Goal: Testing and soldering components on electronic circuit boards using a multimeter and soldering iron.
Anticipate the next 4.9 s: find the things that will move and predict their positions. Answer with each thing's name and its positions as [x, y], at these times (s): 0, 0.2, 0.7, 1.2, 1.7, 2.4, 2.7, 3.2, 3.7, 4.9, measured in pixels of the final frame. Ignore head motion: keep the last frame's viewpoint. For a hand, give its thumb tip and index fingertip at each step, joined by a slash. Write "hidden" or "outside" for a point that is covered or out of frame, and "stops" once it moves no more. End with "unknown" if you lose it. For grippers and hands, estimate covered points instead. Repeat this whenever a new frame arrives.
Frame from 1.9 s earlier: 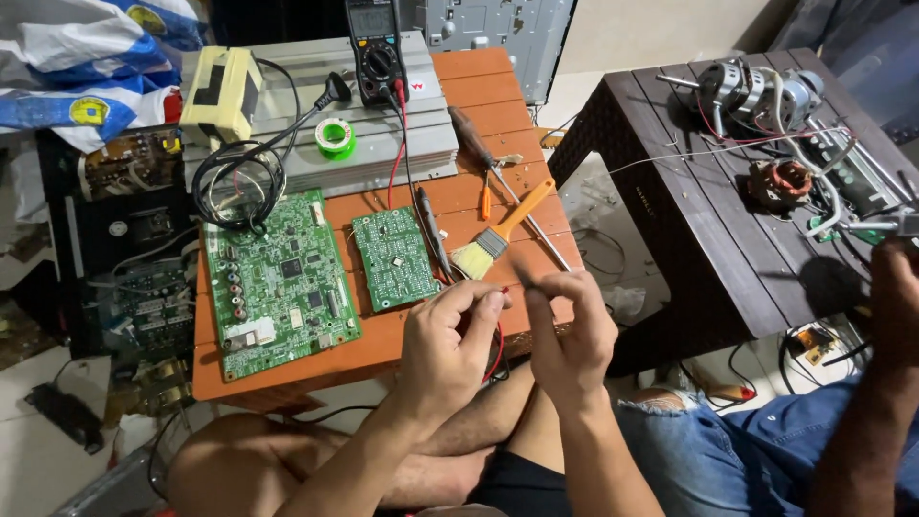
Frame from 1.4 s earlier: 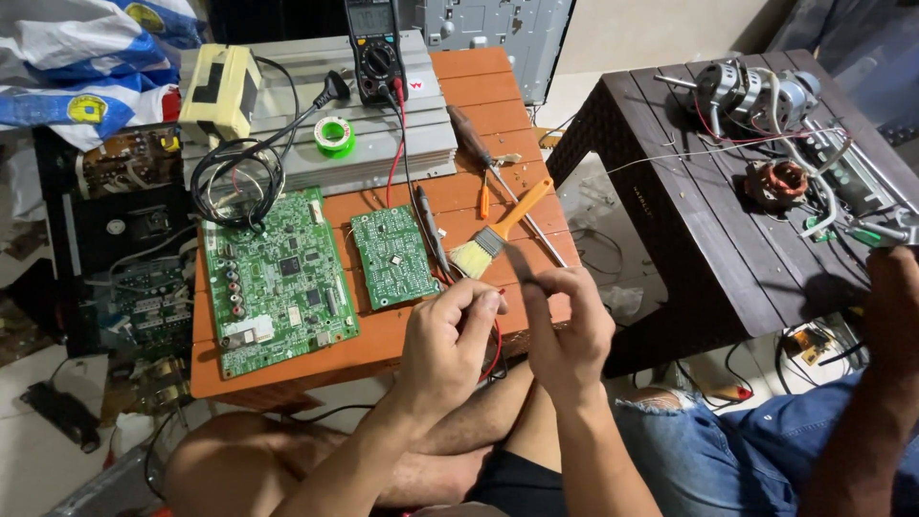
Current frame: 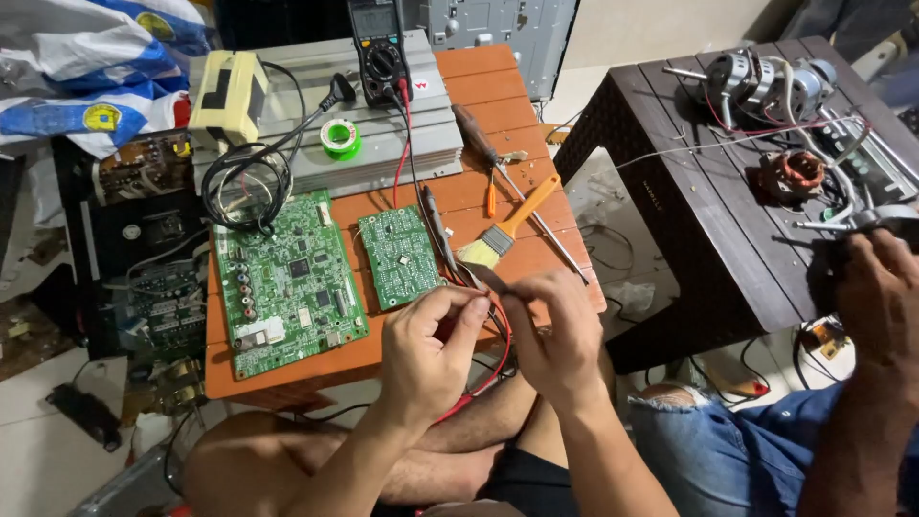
metal cutter blade: [490, 280] [490, 284] [486, 283] [532, 227] [521, 249] [520, 263] stops
red multimeter test lead: [504, 356] [503, 359] [499, 362] [475, 382] [416, 404] [405, 442] [430, 403] [412, 401] [441, 429] [396, 480]
left hand: [482, 304]/[482, 305] [473, 298]/[486, 305] [473, 304]/[484, 309] [395, 343]/[404, 335] [284, 429]/[277, 410] [371, 448]/[369, 444] [312, 435]/[292, 431] [392, 371]/[396, 340] [389, 310]/[397, 281] [357, 371]/[356, 348]
right hand: [512, 297]/[518, 287] [505, 292]/[510, 285] [506, 297]/[511, 286] [535, 257]/[542, 239] [525, 267]/[533, 249] [415, 449]/[412, 442] [444, 414]/[432, 402] [379, 497]/[362, 463] [389, 479]/[364, 479] [426, 231]/[438, 226]

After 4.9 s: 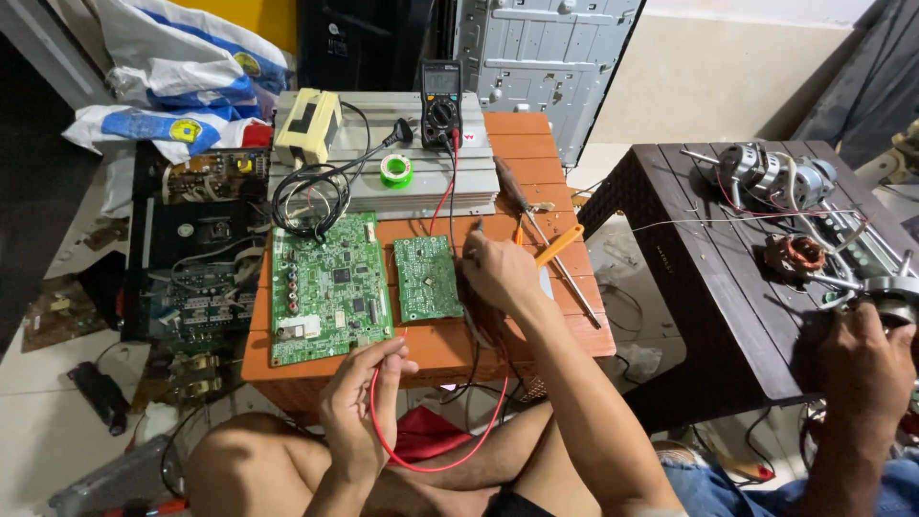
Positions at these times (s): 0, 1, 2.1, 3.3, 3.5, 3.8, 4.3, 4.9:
red multimeter test lead: [419, 468] [432, 482] [502, 337] [451, 435] [420, 475] [403, 420] [427, 407] [426, 407]
gray multimeter probe with black lead: [474, 238] [504, 332] [466, 368] [501, 358] [479, 365] [513, 294] [486, 250] [471, 268]
left hand: [398, 363]/[401, 343] [458, 388]/[465, 367] [439, 363]/[447, 351] [456, 423]/[451, 374] [449, 404]/[446, 386] [364, 322]/[366, 315] [379, 296]/[379, 289] [380, 295]/[380, 288]
right hand: [466, 256]/[477, 254] [484, 352]/[478, 339] [465, 389]/[458, 346] [488, 381]/[483, 373] [471, 390]/[468, 384] [516, 303]/[496, 279] [458, 239]/[456, 223] [445, 251]/[442, 242]

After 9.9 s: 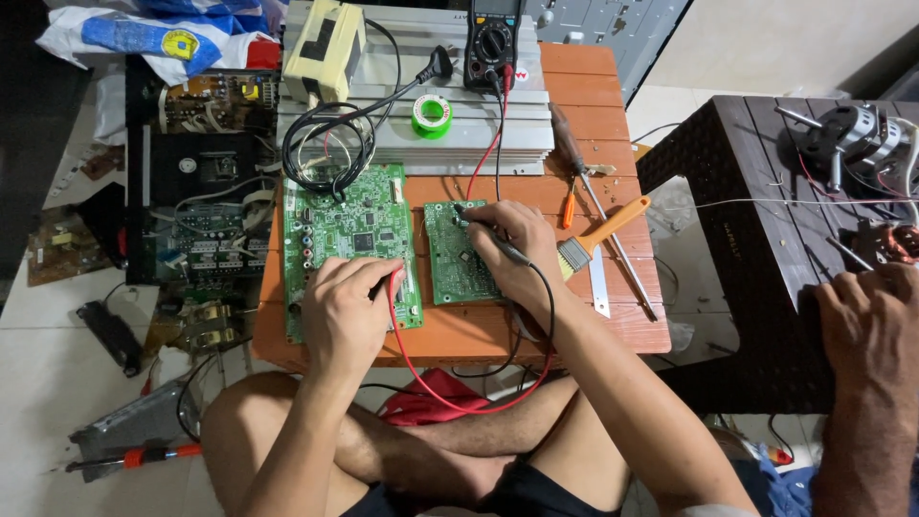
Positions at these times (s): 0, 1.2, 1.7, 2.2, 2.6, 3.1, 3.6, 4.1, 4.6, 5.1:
red multimeter test lead: [447, 404] [446, 404] [446, 404] [444, 400] [431, 381] [425, 376] [422, 371] stops
gray multimeter probe with black lead: [498, 241] [497, 242] [497, 243] [549, 232] [516, 46] [499, 47] [495, 46] [485, 51] stops
right hand: [474, 225]/[466, 215] [472, 227]/[466, 216] [472, 226]/[464, 216] [526, 177]/[498, 174] [495, 48]/[502, 35] [488, 46]/[502, 46] [489, 44]/[500, 47] [490, 53]/[502, 48] [494, 48]/[497, 35] [493, 50]/[497, 41]

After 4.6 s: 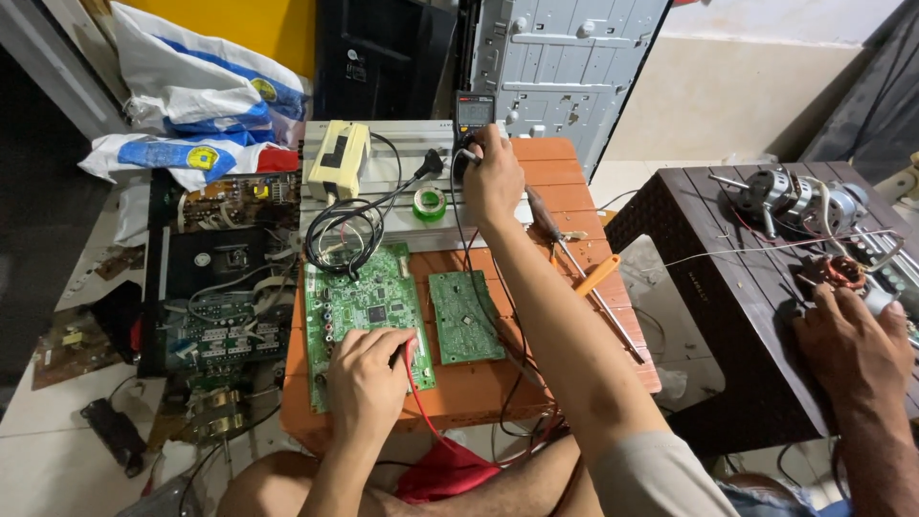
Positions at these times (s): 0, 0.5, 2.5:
red multimeter test lead: [437, 434] [437, 434] [457, 378]
gray multimeter probe with black lead: [470, 155] [471, 156] [535, 341]
left hand: [408, 342]/[409, 331] [409, 343]/[410, 333] outside/[388, 480]
right hand: [477, 148]/[479, 138] [477, 149]/[479, 143] [505, 331]/[499, 334]

